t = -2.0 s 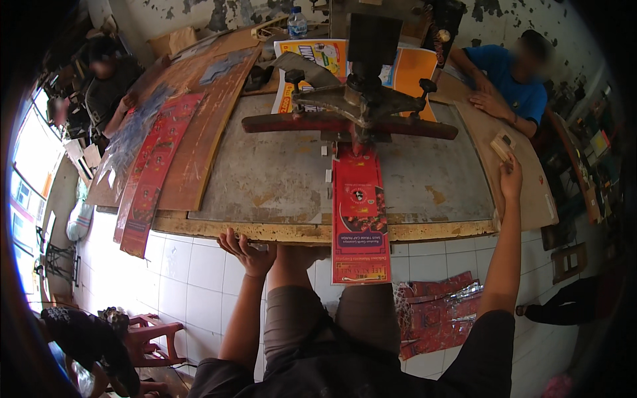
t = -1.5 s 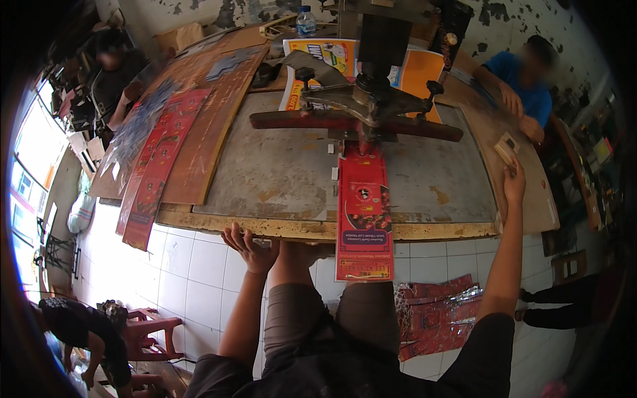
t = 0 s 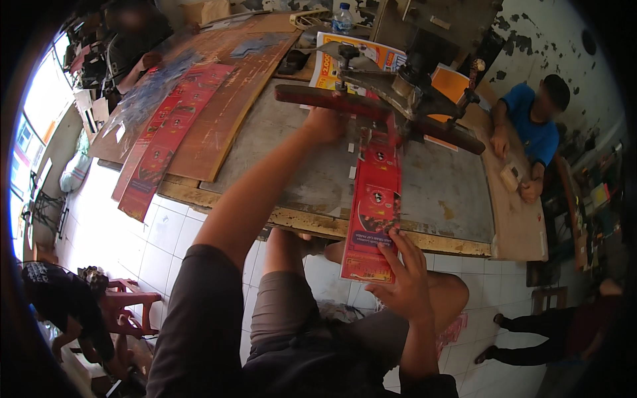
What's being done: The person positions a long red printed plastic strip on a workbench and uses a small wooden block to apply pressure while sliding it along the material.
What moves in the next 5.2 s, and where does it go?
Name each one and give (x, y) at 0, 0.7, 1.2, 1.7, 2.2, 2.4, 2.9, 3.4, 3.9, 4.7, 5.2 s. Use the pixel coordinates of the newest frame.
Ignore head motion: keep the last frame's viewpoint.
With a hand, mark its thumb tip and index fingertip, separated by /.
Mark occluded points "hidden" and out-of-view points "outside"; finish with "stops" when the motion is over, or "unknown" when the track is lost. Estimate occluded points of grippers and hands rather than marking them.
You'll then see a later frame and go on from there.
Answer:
long red printed plastic strip: (379, 177) (379, 161) (383, 152) (380, 150) (379, 154) (379, 159) (381, 159) (380, 158) (381, 159) (378, 165) (379, 165)
left hand: (344, 116)/(342, 102) (358, 104)/(360, 95) (360, 103)/(361, 92) (337, 147)/(336, 124) (362, 229)/(368, 204) stops
right hand: (364, 286)/(383, 246) (372, 278)/(387, 239) (376, 253)/(390, 217) (376, 236)/(391, 201) (376, 229)/(391, 196) (377, 228)/(392, 194) (379, 225)/(393, 192) (379, 225)/(393, 192) (379, 225)/(393, 192) (503, 179)/(514, 170) (504, 189)/(507, 178)

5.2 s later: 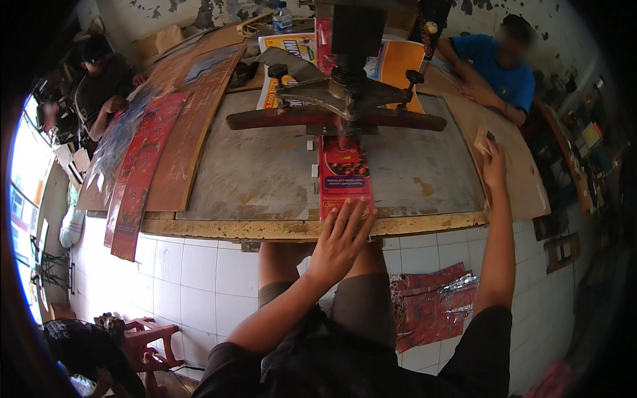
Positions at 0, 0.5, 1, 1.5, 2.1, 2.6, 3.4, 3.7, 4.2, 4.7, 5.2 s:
long red printed plastic strip: (344, 155) (341, 148) (336, 134) (333, 138) stops
small wooden block: (484, 140) (377, 222) (337, 168) (335, 165) (336, 160) (338, 160) (339, 161) (337, 161) (350, 161) stops
left hand: (361, 240)/(373, 210) (359, 240)/(367, 212) (359, 236)/(369, 209) (359, 239)/(370, 212) (360, 239)/(371, 212) (359, 238)/(371, 211) (359, 238)/(371, 211) (362, 238)/(373, 211) (354, 245)/(365, 224) stops
right hand: (484, 149)/(485, 136) (403, 250)/(393, 223) (345, 182)/(336, 159) (344, 184)/(335, 160) (350, 180)/(344, 163) (351, 179)/(345, 163) (350, 179)/(343, 162) (347, 179)/(346, 164) (292, 181)/(307, 160) (293, 178)/(310, 158) (311, 182)/(316, 173)

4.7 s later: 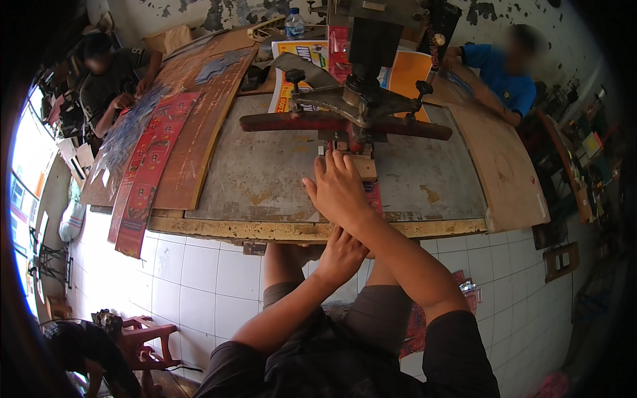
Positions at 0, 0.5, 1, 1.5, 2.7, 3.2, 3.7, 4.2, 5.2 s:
long red printed plastic strip: (341, 146) (343, 147) (343, 148) (343, 148) (353, 161) stops
small wooden block: (361, 167) (360, 164) (355, 166) (356, 165) (488, 147) (488, 129) stops
left hand: (360, 248)/(372, 225) (362, 247)/(371, 227) (367, 241)/(380, 215) (368, 241)/(381, 214) (296, 243)/(282, 226) (291, 243)/(279, 231) stops
right hand: (306, 180)/(323, 162) (325, 185)/(329, 177) (380, 173)/(378, 158) (381, 171)/(380, 156) (490, 155)/(494, 151) (489, 147)/(493, 140) (487, 147)/(493, 139) (487, 147)/(490, 145) (487, 149)/(490, 146)

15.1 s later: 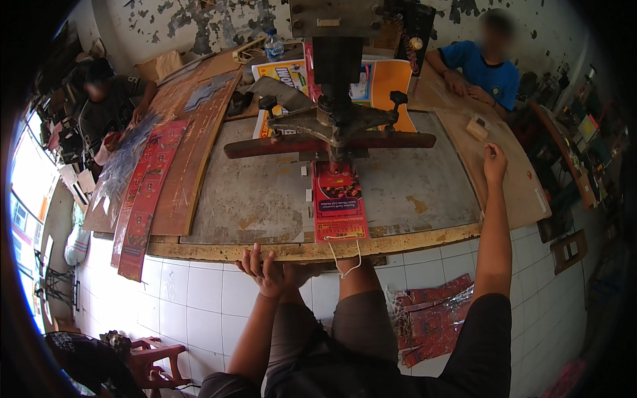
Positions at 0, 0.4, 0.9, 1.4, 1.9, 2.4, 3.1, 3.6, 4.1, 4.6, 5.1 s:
long red printed plastic strip: (338, 180) (338, 180) (338, 180) (334, 165) (377, 163) (466, 247) (507, 305) hidden hidden hidden hidden
long red printed plastic strip: (145, 188) (145, 188) (145, 188) (145, 188) (145, 188) (145, 188) (145, 188) (145, 188) (152, 178) (385, 177) (410, 287)
left hand: (287, 261)/(271, 252) (286, 260)/(270, 253) (287, 260)/(270, 252) (288, 256)/(272, 247) (289, 257)/(273, 245) (282, 259)/(266, 249) (259, 271)/(248, 255) (150, 255)/(131, 239) (156, 279)/(154, 271) (365, 372)/(369, 339) (385, 341)/(390, 304)
right hand: (487, 145)/(487, 144) (490, 144)/(489, 143) (385, 215)/(386, 190) (339, 251)/(341, 210) (438, 267)/(439, 235) (545, 315)/(549, 308) (519, 314)/(524, 309) (404, 323)/(405, 317) (433, 279)/(432, 275) (382, 290)/(392, 246) (418, 302)/(434, 265)

